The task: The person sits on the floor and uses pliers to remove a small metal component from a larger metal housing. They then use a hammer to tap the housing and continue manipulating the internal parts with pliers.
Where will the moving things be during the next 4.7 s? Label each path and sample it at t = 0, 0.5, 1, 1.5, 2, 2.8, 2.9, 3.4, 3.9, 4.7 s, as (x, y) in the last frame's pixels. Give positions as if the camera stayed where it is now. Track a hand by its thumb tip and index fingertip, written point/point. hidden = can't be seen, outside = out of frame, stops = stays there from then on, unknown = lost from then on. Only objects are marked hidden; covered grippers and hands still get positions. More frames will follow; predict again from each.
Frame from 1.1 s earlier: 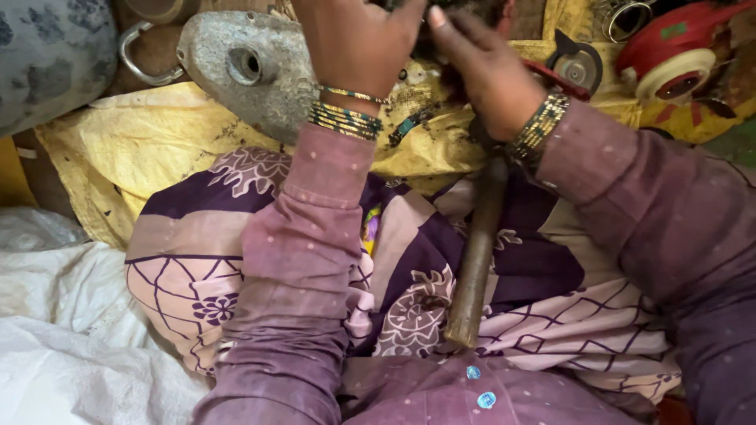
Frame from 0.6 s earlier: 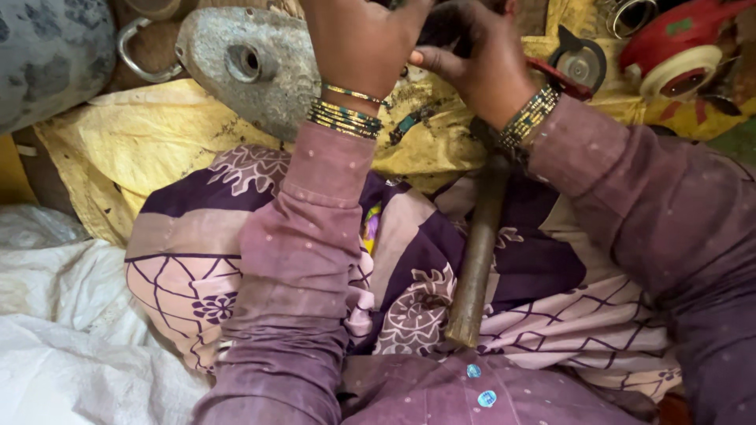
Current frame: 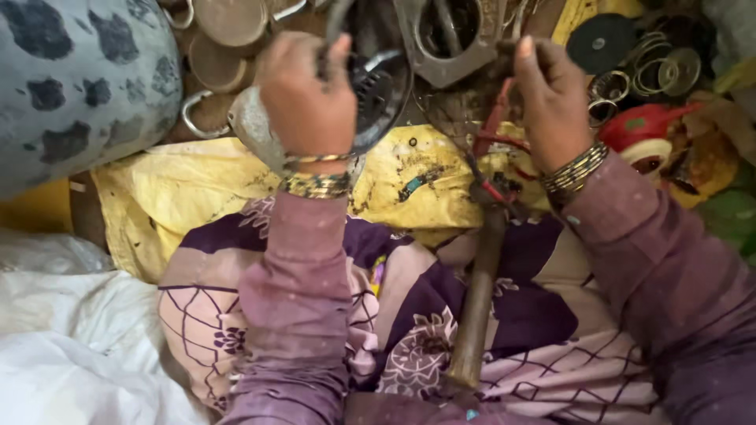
oval metal housing with a gear inside: (369, 71) (453, 58) outside outside (471, 30) (439, 102) (422, 118) (432, 109) (436, 103) (445, 97)
left hand: (342, 24)/(321, 35) (404, 66)/(362, 44) (384, 17)/(387, 31) (396, 13)/(397, 29) (409, 31)/(399, 42) (428, 77)/(412, 79) (414, 81)/(396, 89) (440, 84)/(418, 79) (448, 71)/(425, 74) (453, 68)/(429, 76)
right hand: (522, 43)/(507, 55) (536, 50)/(537, 78) (618, 2)/(594, 28) (607, 20)/(586, 84) (546, 29)/(557, 51) (451, 105)/(449, 106) (444, 110)/(439, 122) (447, 114)/(442, 107) (446, 128)/(446, 108) (485, 130)/(470, 106)

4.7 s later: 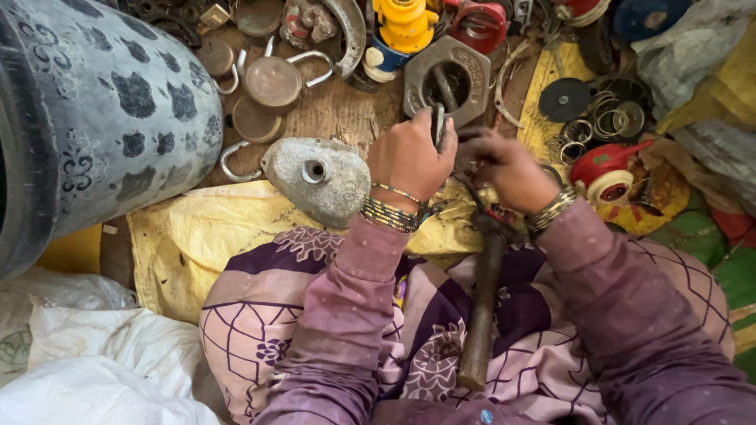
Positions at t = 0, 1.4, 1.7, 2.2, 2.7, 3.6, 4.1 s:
left hand: (451, 121)/(431, 128) (455, 121)/(437, 124) (456, 123)/(437, 125) (456, 123)/(437, 122) (464, 125)/(440, 130) (463, 121)/(441, 124) (466, 121)/(439, 113)
right hand: (478, 170)/(465, 151) (486, 174)/(468, 170) (482, 174)/(464, 164) (470, 175)/(462, 155) (449, 197)/(448, 137) (455, 179)/(456, 156) (452, 176)/(454, 145)

